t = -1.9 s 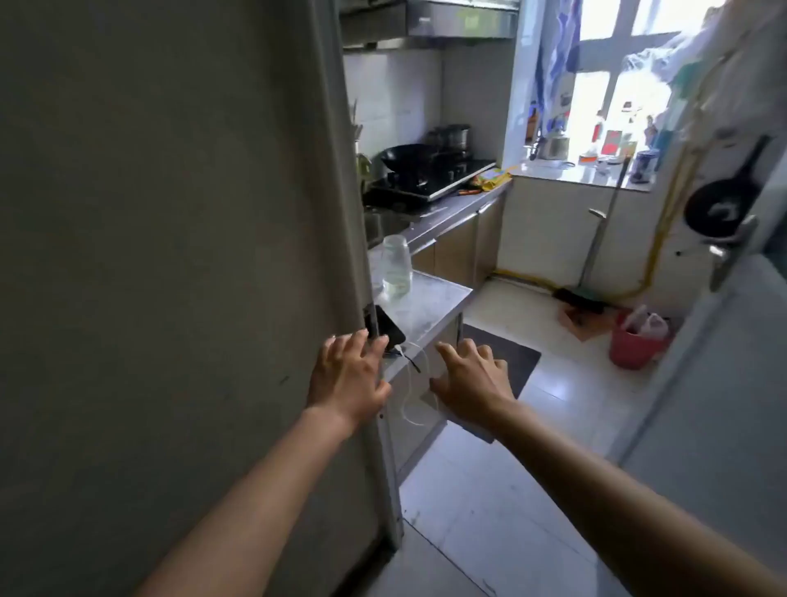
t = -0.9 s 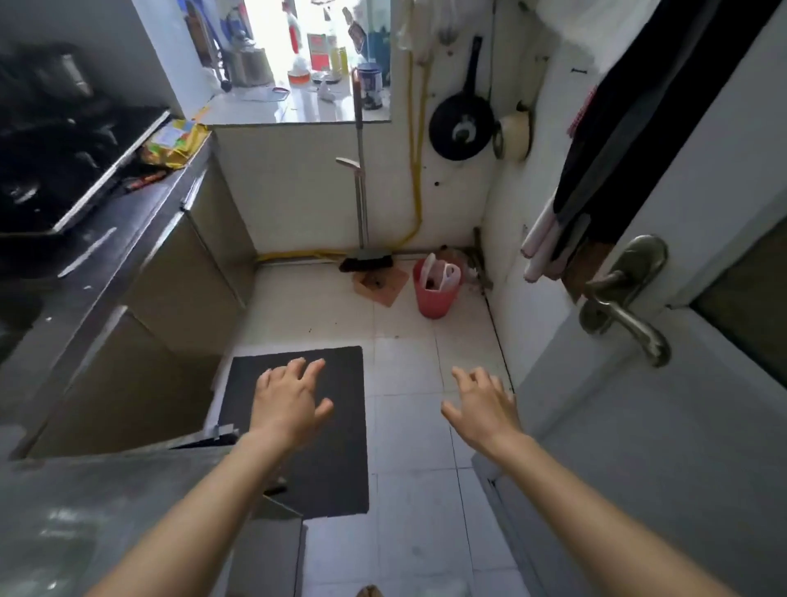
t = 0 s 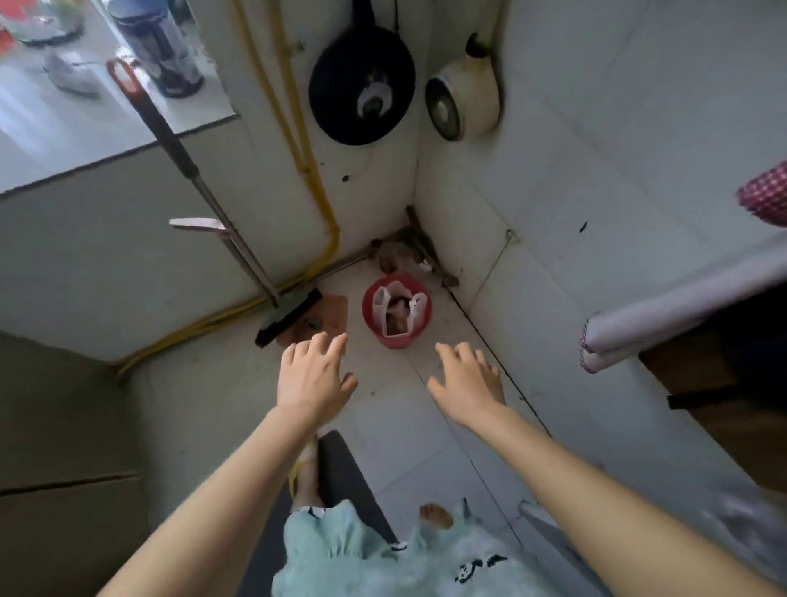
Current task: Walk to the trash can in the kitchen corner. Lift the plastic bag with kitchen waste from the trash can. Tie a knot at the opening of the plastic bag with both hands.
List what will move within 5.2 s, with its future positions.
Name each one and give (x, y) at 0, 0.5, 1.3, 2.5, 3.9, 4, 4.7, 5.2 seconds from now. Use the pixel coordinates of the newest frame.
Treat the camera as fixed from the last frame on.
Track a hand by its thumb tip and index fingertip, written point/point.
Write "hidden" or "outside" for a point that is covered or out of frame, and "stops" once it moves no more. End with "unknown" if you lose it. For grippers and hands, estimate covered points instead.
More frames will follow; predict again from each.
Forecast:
left hand: (355, 368)/(344, 327) (356, 268)/(359, 243) (385, 299)/(386, 284) (395, 299)/(401, 299) (396, 281)/(390, 295) (396, 281)/(391, 295) (395, 293)/(401, 293) (389, 299)/(390, 294)
right hand: (431, 373)/(440, 344) (388, 287)/(404, 270) (405, 306)/(412, 289) (401, 309)/(408, 302) (392, 284)/(396, 279) (394, 284)/(395, 282) (393, 299)/(392, 299) (396, 289)/(395, 284)

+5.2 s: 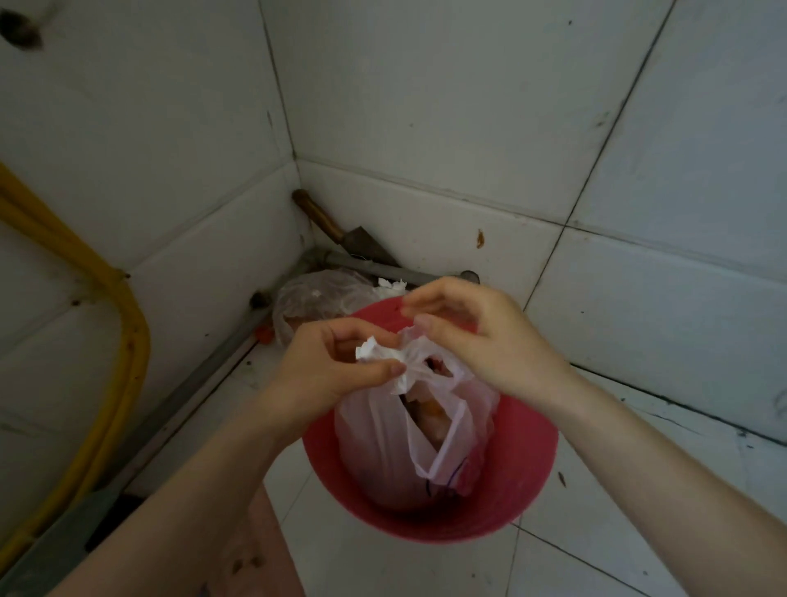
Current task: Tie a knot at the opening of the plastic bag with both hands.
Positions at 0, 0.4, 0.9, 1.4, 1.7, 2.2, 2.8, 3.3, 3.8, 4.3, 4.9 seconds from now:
white plastic bag of kitchen waste: (412, 425) (407, 435) (403, 443) (408, 439) (420, 435) (417, 434) (419, 427) (416, 428) (420, 438) (421, 432) (447, 320)
left hand: (403, 372)/(400, 349) (395, 376)/(378, 350) (399, 379)/(385, 368) (391, 384)/(384, 378) (403, 380)/(383, 384) (391, 381)/(384, 373) (384, 405)/(373, 400) (357, 404)/(346, 412) (402, 403)/(387, 366) (408, 350)/(403, 359) (441, 192)/(423, 185)
right hand: (413, 317)/(397, 302) (379, 406)/(387, 382) (390, 372)/(408, 365) (401, 383)/(390, 354) (385, 356)/(403, 383) (390, 362)/(392, 365) (435, 319)/(439, 330) (480, 342)/(481, 350) (431, 375)/(431, 346) (431, 345)/(431, 349) (463, 191)/(464, 187)

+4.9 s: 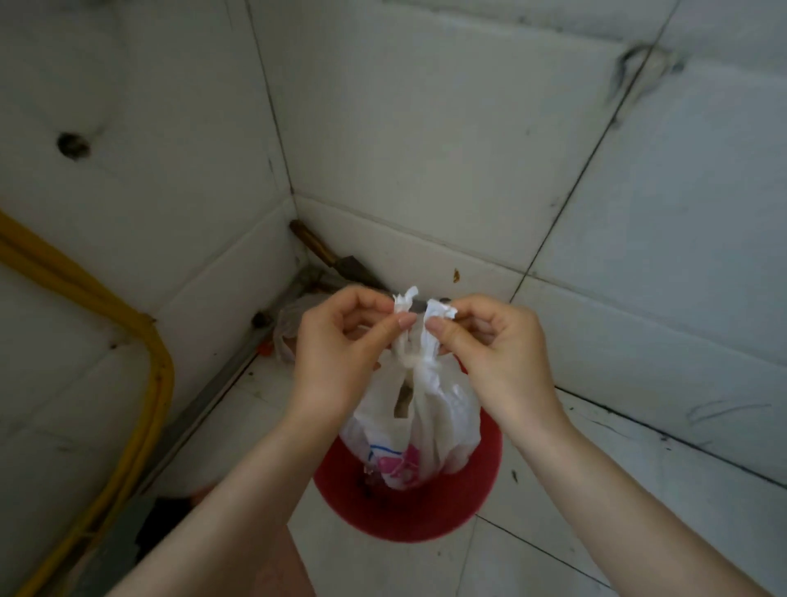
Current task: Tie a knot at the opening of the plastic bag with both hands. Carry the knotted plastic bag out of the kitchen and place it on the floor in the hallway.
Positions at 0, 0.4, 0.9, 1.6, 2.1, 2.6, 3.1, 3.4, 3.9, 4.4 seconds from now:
white plastic bag of kitchen waste: (412, 412) hidden hidden hidden hidden hidden hidden hidden hidden outside
left hand: (412, 314)/(400, 310) outside unknown
right hand: (427, 316)/(427, 318) outside unknown

